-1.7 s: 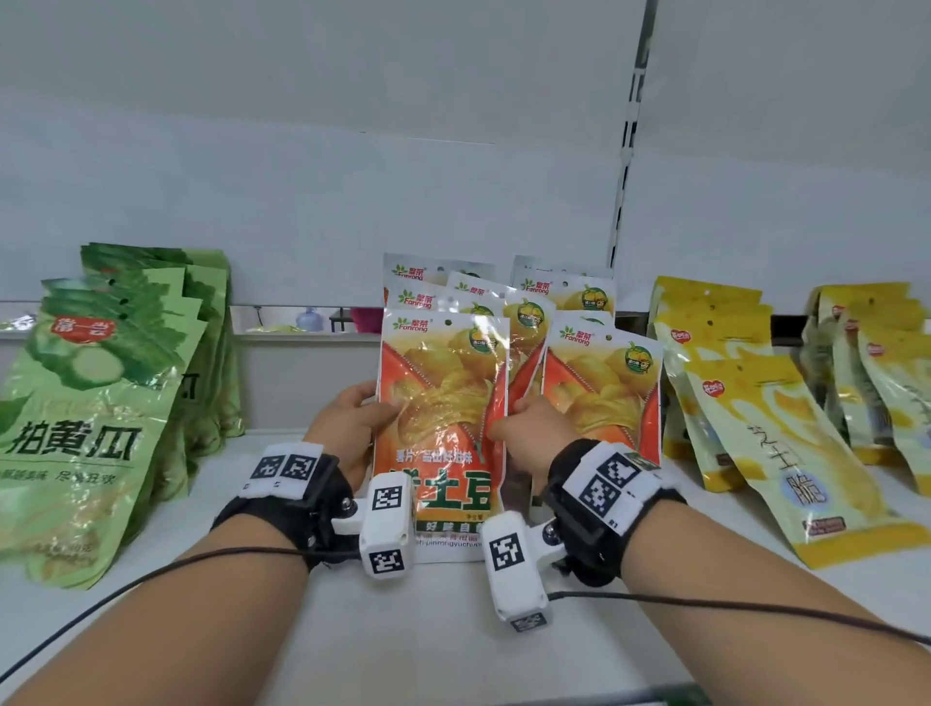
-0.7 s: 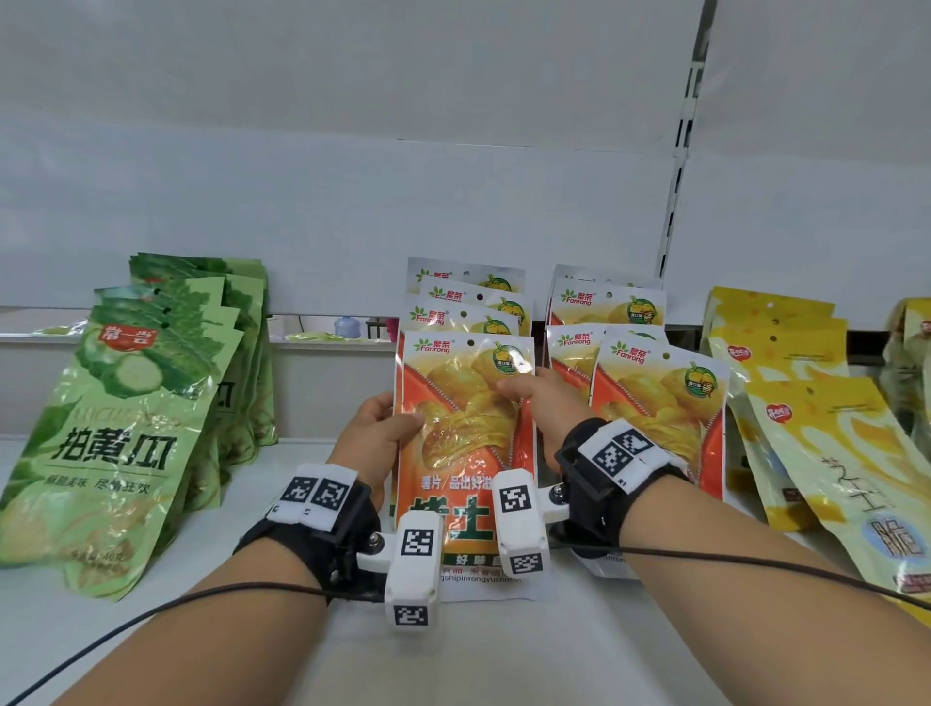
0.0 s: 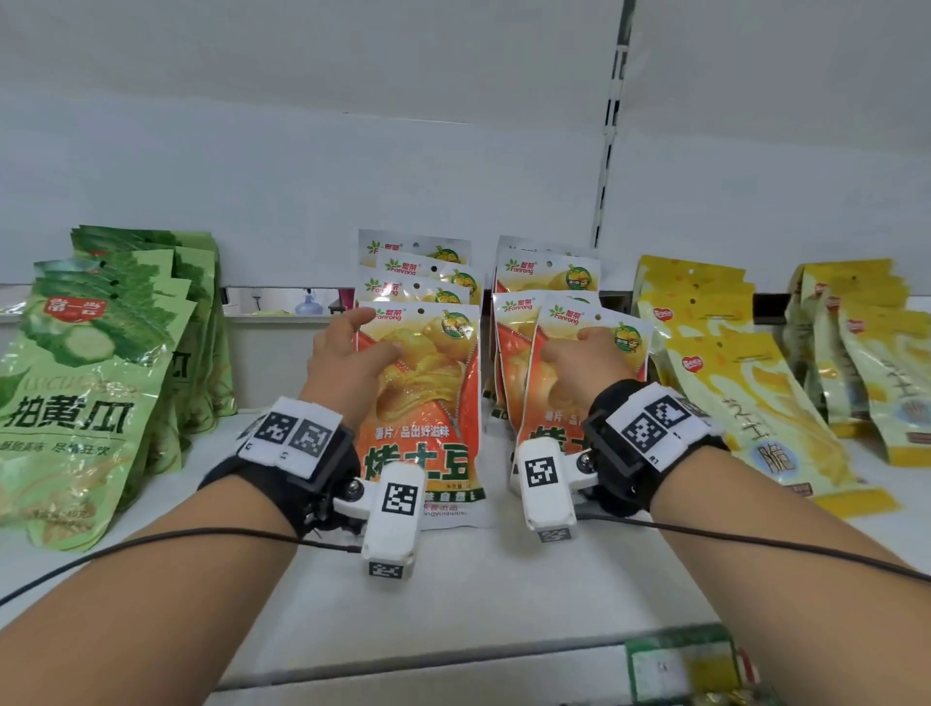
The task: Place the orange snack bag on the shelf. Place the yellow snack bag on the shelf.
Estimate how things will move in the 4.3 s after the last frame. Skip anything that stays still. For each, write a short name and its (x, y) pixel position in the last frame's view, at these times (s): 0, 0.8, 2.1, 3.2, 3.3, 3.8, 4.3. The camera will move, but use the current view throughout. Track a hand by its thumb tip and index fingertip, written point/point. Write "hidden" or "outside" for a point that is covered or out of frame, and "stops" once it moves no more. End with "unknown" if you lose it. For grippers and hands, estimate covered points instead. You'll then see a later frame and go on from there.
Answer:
orange snack bag: (582, 400) (555, 397) (553, 408) stops
yellow snack bag: (764, 419) (764, 419) (744, 426) (760, 369) (755, 363) (760, 351) (749, 342)
left hand: (403, 344)/(384, 308) (561, 404)/(569, 392) (733, 398)/(680, 379) (743, 340)/(733, 362) (748, 358)/(737, 374) (761, 349)/(751, 357) (731, 363)/(741, 374)
right hand: (544, 357)/(564, 344) (605, 403)/(599, 393) (814, 397)/(846, 396) (809, 347)/(804, 346) (810, 341)/(797, 343) (810, 347)/(807, 342) (805, 358)/(806, 364)

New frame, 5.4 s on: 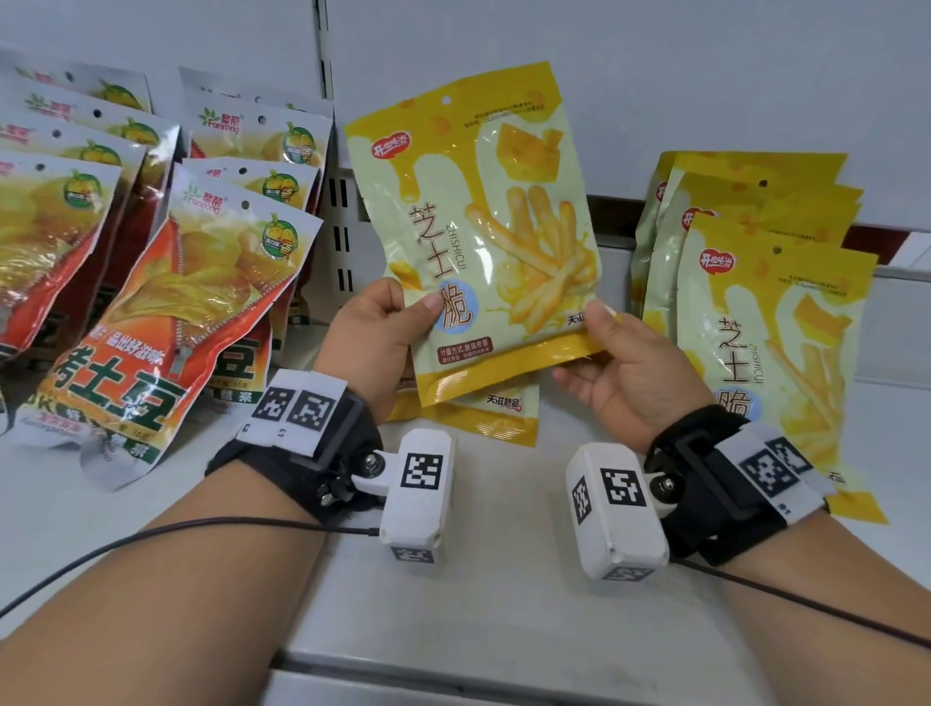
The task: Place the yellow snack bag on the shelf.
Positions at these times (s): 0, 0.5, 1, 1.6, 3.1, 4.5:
yellow snack bag: (480, 233) (476, 231) (515, 198) (434, 173) (472, 245) (469, 250)
left hand: (437, 299)/(414, 320) (431, 291)/(413, 318) (455, 234)/(447, 235) (608, 144)/(552, 178) (460, 238)/(474, 262) (426, 113)/(458, 201)
right hand: (577, 307)/(564, 311) (539, 333)/(539, 328) (637, 273)/(644, 268) (584, 310)/(608, 295) (603, 300)/(603, 307) (621, 261)/(623, 257)

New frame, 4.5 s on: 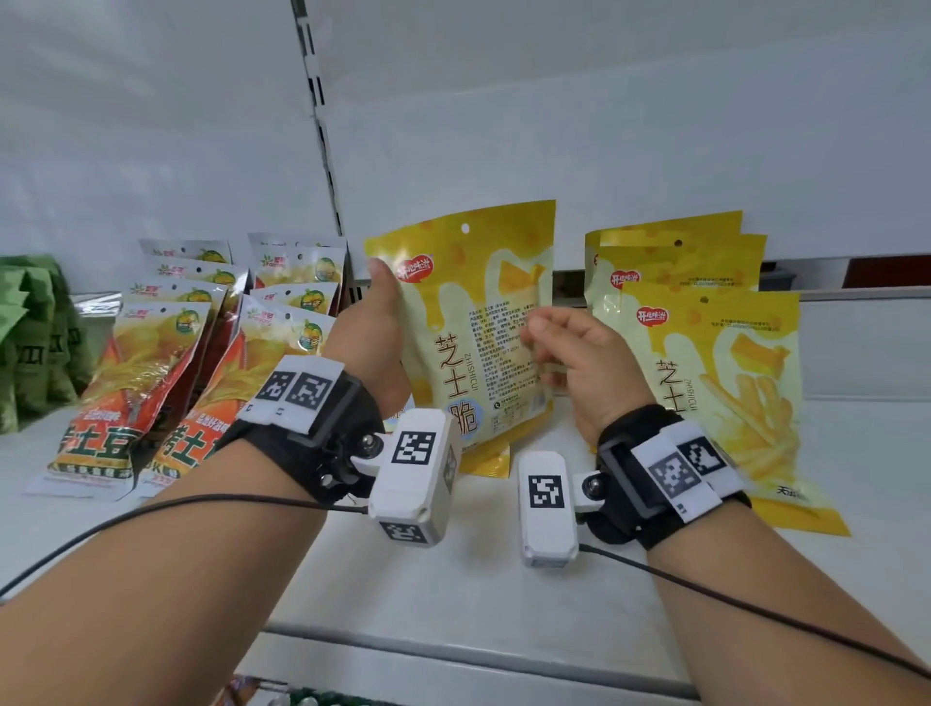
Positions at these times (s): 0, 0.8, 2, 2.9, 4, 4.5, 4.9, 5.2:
yellow snack bag: (468, 323) (758, 299) outside stops
yellow snack bag: (409, 414) (409, 414) (409, 414) (387, 373) (386, 351) (396, 348) (390, 328) (381, 320)
left hand: (371, 252)/(415, 296) (632, 344)/(637, 331) (521, 356)/(527, 347) (375, 302)/(389, 317) (393, 338)/(404, 350) (396, 345)/(387, 364) (401, 344)/(420, 347) (410, 372)/(422, 347)
right hand: (524, 322)/(521, 320) (841, 304)/(832, 281) (636, 347)/(633, 331) (508, 310)/(494, 308) (496, 363)/(487, 353) (513, 344)/(509, 355) (498, 353)/(490, 353) (470, 396)/(478, 358)

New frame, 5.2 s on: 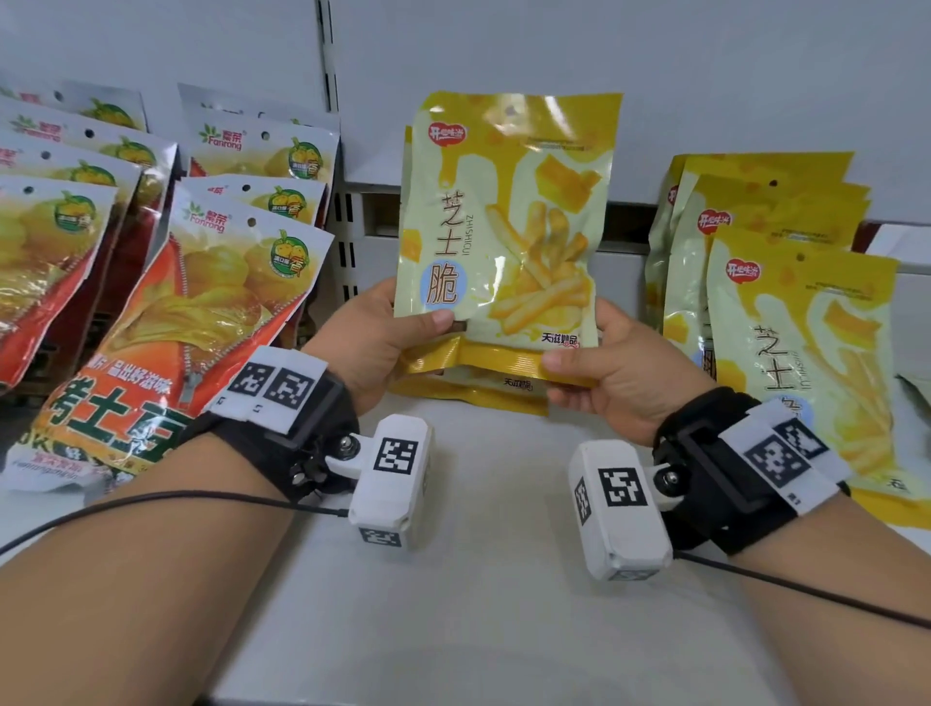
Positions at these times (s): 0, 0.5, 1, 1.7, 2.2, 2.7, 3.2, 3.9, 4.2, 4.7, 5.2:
yellow snack bag: (506, 233) (499, 223) (591, 199) (556, 179) (530, 215) (504, 257) (485, 289) (492, 274) (560, 233) (908, 268) outside
left hand: (451, 319)/(457, 286) (451, 310)/(444, 277) (378, 213)/(520, 259) (457, 276)/(460, 271) (442, 295)/(450, 253) (451, 255)/(475, 246) (426, 181)/(447, 182) (481, 154)/(530, 167) (620, 44)/(702, 108) (865, 173)/(906, 251) (781, 323)/(713, 308)
right hand: (532, 357)/(538, 307) (555, 338)/(580, 295) (563, 260)/(583, 228) (607, 293)/(585, 267) (538, 344)/(556, 286) (573, 292)/(568, 276) (647, 219)/(604, 234) (724, 182)/(732, 183) (677, 298)/(646, 240) outside outside

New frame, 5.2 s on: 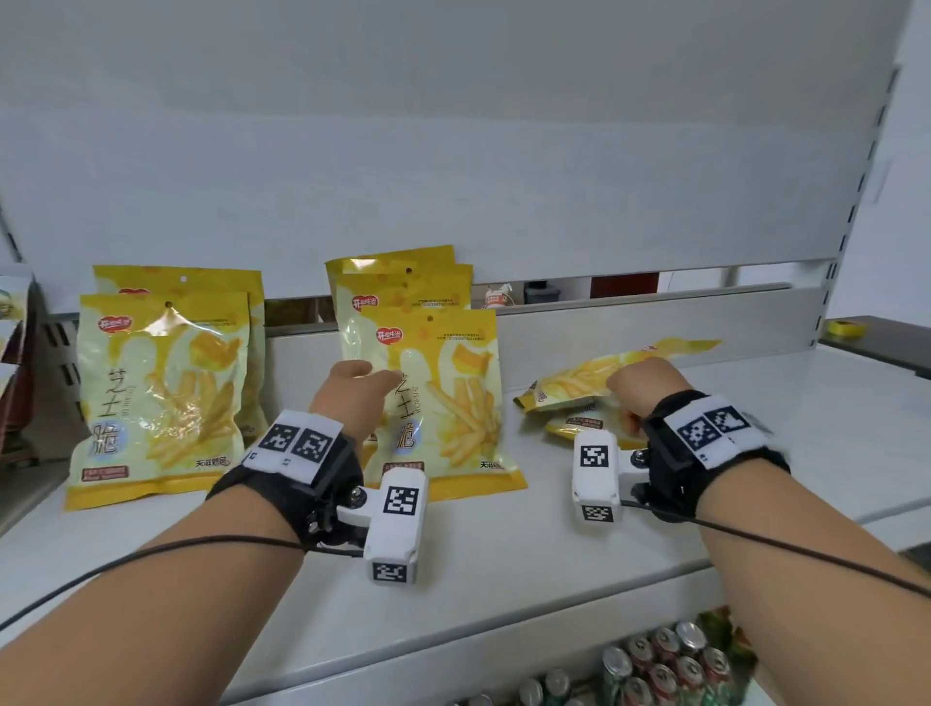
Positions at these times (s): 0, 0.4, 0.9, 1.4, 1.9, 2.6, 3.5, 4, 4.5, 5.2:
yellow snack bag: (436, 400) (445, 423) (385, 409) (287, 397) (199, 371) (194, 365) (122, 345) (282, 312) (166, 363) (194, 391)
left hand: (393, 370)/(368, 365) (382, 384)/(391, 388) (288, 331)/(302, 346) (202, 367)/(233, 385) (153, 400)/(166, 418) (138, 399)/(129, 425) (96, 379)/(149, 378) (109, 390)/(135, 366) (153, 402)/(152, 399) (149, 425)/(189, 403)
right hand: (618, 380)/(600, 381) (558, 374)/(556, 378) (439, 318)/(439, 324) (334, 361)/(325, 359) (270, 376)/(252, 389) (266, 391)/(273, 408) (201, 406)/(243, 381) (269, 413)/(262, 371) (263, 374)/(223, 408) (264, 382)/(252, 375)

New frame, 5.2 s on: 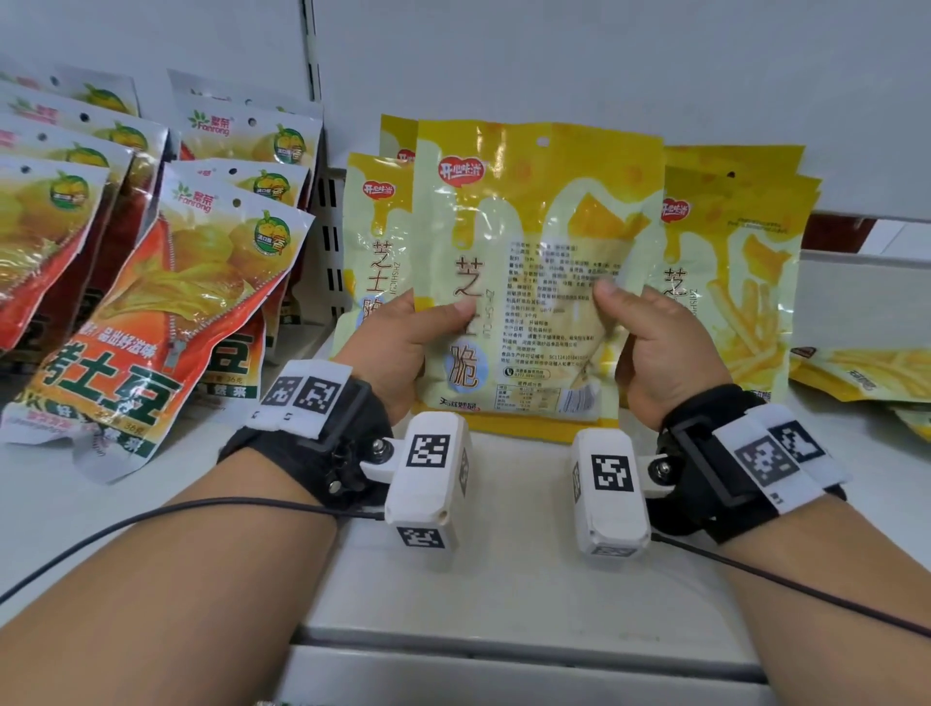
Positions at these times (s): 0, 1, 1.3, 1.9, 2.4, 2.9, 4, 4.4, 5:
yellow snack bag: (531, 280) (575, 231) (762, 232) outside outside (910, 359) stops
yellow snack bag: (727, 284) (727, 284) (727, 284) (727, 284) (694, 293) (663, 297) (604, 302) (625, 269) (588, 245)
left hand: (472, 309)/(484, 293) (528, 149)/(611, 200) (723, 181)/(775, 247) (668, 321)/(596, 294) (622, 313)/(637, 312) (580, 308)/(596, 310) (541, 285)/(554, 282) (557, 313)/(569, 306) (530, 292)/(544, 293)
right hand: (587, 286)/(576, 273) (651, 251)/(630, 244) (829, 298)/(843, 270) outside (861, 342)/(849, 338) (772, 293)/(762, 300) (672, 292)/(664, 287) (684, 295)/(680, 298) (629, 345)/(626, 328)

